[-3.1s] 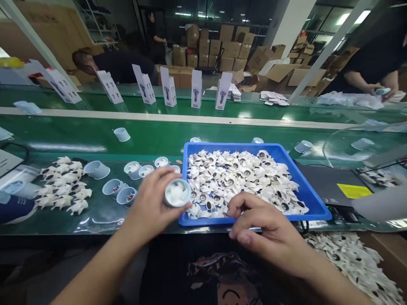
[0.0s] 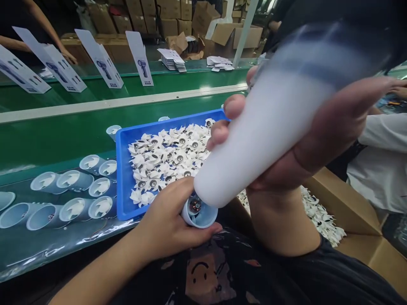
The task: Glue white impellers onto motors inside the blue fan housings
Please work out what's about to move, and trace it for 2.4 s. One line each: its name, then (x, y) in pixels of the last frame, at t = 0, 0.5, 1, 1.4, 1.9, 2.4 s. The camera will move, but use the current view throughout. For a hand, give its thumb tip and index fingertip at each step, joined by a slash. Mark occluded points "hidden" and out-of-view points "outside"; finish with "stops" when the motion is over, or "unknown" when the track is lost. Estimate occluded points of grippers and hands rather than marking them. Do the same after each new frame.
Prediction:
white glue dispenser with green cap: (280, 114) (277, 109) (265, 116) stops
light blue fan housing: (200, 210) (192, 211) (60, 240) (11, 286) (17, 280) (82, 240)
left hand: (219, 221)/(211, 196) (213, 231)/(207, 176) (71, 239)/(87, 213) (54, 276)/(68, 236) (62, 268)/(79, 228) (126, 232)/(117, 208)

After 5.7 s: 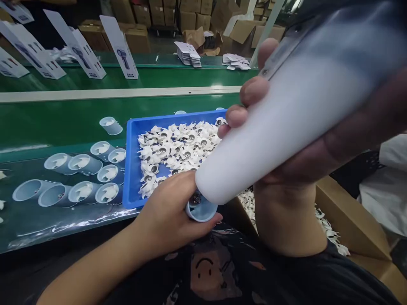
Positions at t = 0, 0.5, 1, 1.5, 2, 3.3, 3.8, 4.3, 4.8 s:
white glue dispenser with green cap: hidden hidden (275, 130) (275, 130) (275, 130) (275, 130) (275, 130) (313, 121) hidden
light blue fan housing: (202, 206) (200, 203) (67, 205) (50, 236) (130, 199) hidden (101, 127) stops
light blue fan housing: (31, 191) (31, 191) (31, 191) (31, 191) (31, 191) hidden (16, 190) (54, 172) (206, 197)
left hand: (215, 211)/(209, 193) (209, 218)/(208, 180) (98, 196)/(91, 182) (89, 233)/(82, 207) (135, 217)/(129, 180) unknown

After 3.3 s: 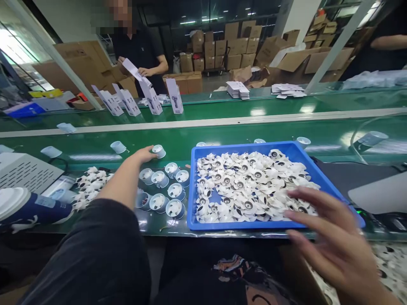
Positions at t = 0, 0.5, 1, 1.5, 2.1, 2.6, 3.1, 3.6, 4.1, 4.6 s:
white glue dispenser with green cap: (385, 193) (385, 193) outside hidden outside (333, 197) stops
light blue fan housing: hidden (127, 188) (165, 186) (283, 242) (294, 257) (157, 216) (139, 232) (181, 228) (192, 224) (186, 213)
white plastic impeller: hidden hidden hidden hidden hidden hidden hidden (204, 203) (192, 225) (186, 213)

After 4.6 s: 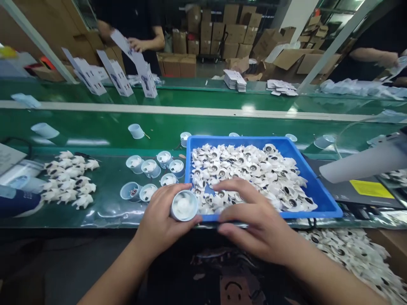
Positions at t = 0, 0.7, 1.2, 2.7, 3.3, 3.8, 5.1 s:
white glue dispenser with green cap: (369, 161) (369, 161) (399, 167) outside outside hidden outside
light blue fan housing: (184, 205) (180, 140) stops
light blue fan housing: (135, 131) (132, 128) (131, 127) hidden (162, 160) (175, 194) (204, 209)
left hand: (197, 210)/(187, 186) (156, 128)/(153, 120) (139, 125)/(132, 120) unknown
right hand: (218, 230)/(213, 215) outside (394, 168)/(402, 166) (400, 187)/outside outside unknown

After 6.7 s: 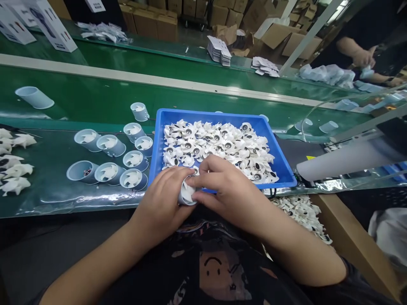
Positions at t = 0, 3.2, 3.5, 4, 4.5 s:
white glue dispenser with green cap: (359, 154) outside outside outside (381, 154)
light blue fan housing: (188, 191) hidden (82, 153) stops
light blue fan housing: (83, 171) (226, 203) (241, 206) (242, 206) (189, 164)
left hand: (195, 192)/(197, 176) (226, 217)/(233, 194) (257, 214)/(255, 198) (258, 215)/(258, 197) (193, 168)/(187, 156)

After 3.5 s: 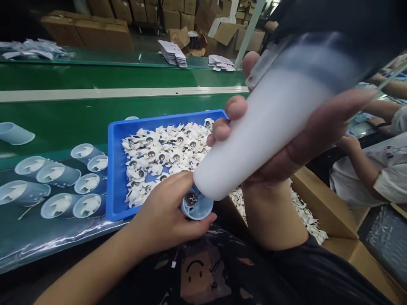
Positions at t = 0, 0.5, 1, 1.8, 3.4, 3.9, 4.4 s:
white glue dispenser with green cap: (283, 110) (274, 109) (298, 127) (276, 109) (276, 109) (276, 109) (302, 116)
light blue fan housing: (197, 204) (196, 202) (135, 176) (126, 186) outside outside outside
white plastic impeller: hidden hidden hidden (205, 164) outside hidden hidden
left hand: (211, 208)/(207, 193) (212, 208)/(210, 191) (152, 179)/(144, 168) (149, 189)/(142, 165) outside unknown

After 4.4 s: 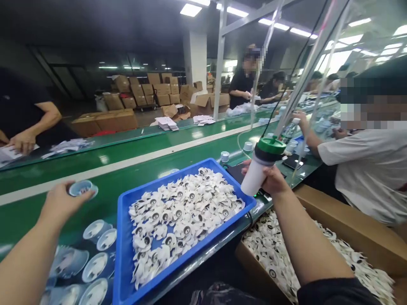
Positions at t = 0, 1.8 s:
white glue dispenser with green cap: (261, 165) (250, 175)
right hand: (264, 168)/(249, 158) (192, 214)/(187, 212)

